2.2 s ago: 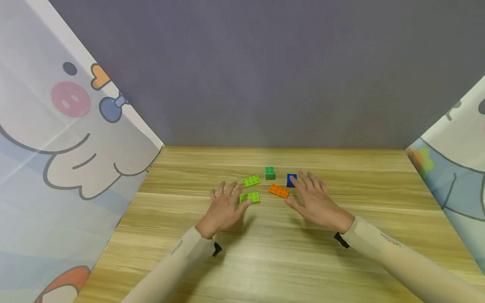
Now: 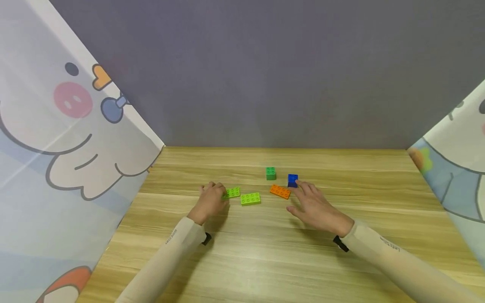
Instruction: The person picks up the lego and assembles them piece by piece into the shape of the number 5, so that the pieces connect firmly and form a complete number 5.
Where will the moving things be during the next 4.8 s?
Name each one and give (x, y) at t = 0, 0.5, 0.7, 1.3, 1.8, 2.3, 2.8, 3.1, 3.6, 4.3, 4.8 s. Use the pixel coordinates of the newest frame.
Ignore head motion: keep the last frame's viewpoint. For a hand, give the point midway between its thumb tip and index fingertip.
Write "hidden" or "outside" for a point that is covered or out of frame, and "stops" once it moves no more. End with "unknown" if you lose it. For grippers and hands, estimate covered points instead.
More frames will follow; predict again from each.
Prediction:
flat lime green lego plate: (232, 193) (232, 201) (234, 206) (252, 210) (260, 207) (264, 206) stops
long lime green lego brick: (251, 199) (251, 199) (251, 199) (264, 195) (266, 190) stops
left hand: (225, 202) (222, 208) (223, 213) (243, 219) (254, 214) (258, 213) stops
right hand: (290, 201) (289, 201) (289, 202) (290, 202) (291, 200) (291, 188) (285, 178) (281, 174) (274, 170) (271, 171) (271, 167)

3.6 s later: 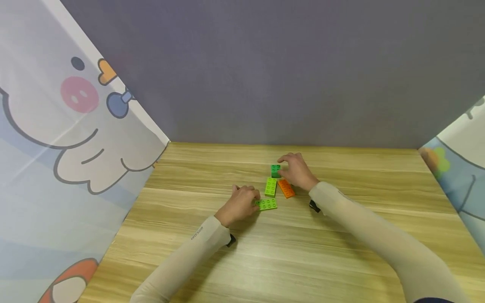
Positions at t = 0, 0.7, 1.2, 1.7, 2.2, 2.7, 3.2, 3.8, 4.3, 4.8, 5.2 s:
dark green square lego brick: (276, 171) (275, 170) (275, 167) (278, 171) (277, 178) (274, 182) (274, 186) (288, 298) stops
left hand: (260, 208) (260, 209) (261, 208) (261, 198) (269, 187) (270, 188) (270, 189) (270, 192) (285, 256) (294, 302) outside
right hand: (279, 168) (276, 169) (276, 165) (279, 171) (279, 180) (276, 185) (276, 190) (281, 194) (290, 210) stops

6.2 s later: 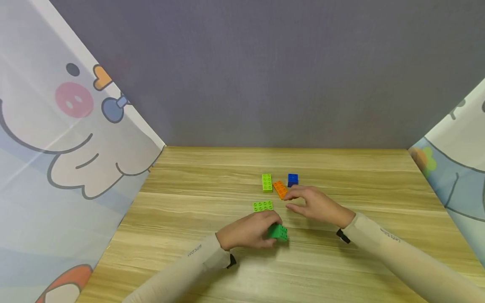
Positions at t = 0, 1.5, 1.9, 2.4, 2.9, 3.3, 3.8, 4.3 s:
dark green square lego brick: (278, 232) (270, 198) (267, 195) (267, 199) stops
left hand: (279, 239) (268, 201) (265, 199) (266, 204) stops
right hand: (286, 209) (272, 203) (270, 198) (270, 203) stops

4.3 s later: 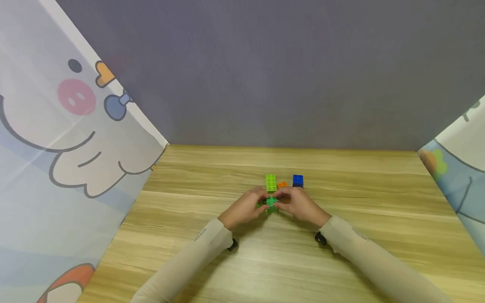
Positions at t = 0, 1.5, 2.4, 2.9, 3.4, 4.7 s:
long lime green lego brick: (271, 183) (272, 184) (267, 183) (261, 181) (259, 180) (269, 188)
left hand: (270, 207) (271, 181) (266, 185) (258, 184) (257, 184) (265, 191)
right hand: (273, 206) (274, 207) (273, 207) (274, 204) (275, 199) (279, 192)

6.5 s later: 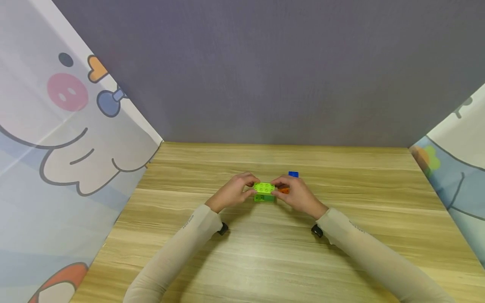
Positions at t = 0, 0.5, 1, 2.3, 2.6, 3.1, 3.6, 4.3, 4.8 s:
right hand: (271, 192) (271, 190) (271, 190) (271, 190) (271, 191) (272, 190) (286, 175) (297, 176) (292, 174)

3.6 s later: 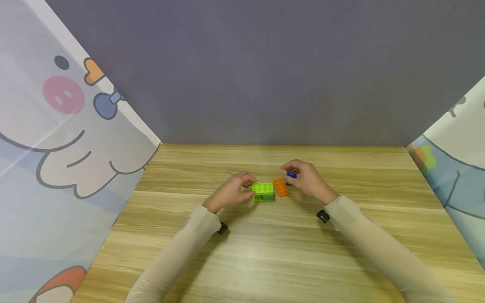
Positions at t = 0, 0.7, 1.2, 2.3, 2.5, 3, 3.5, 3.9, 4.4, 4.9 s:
blue square lego brick: (292, 177) (291, 179) (286, 174) (265, 179) (264, 179) (262, 181) (255, 183) stops
right hand: (283, 176) (295, 177) (289, 174) (267, 182) (266, 183) (264, 184) (268, 186) (270, 191) stops

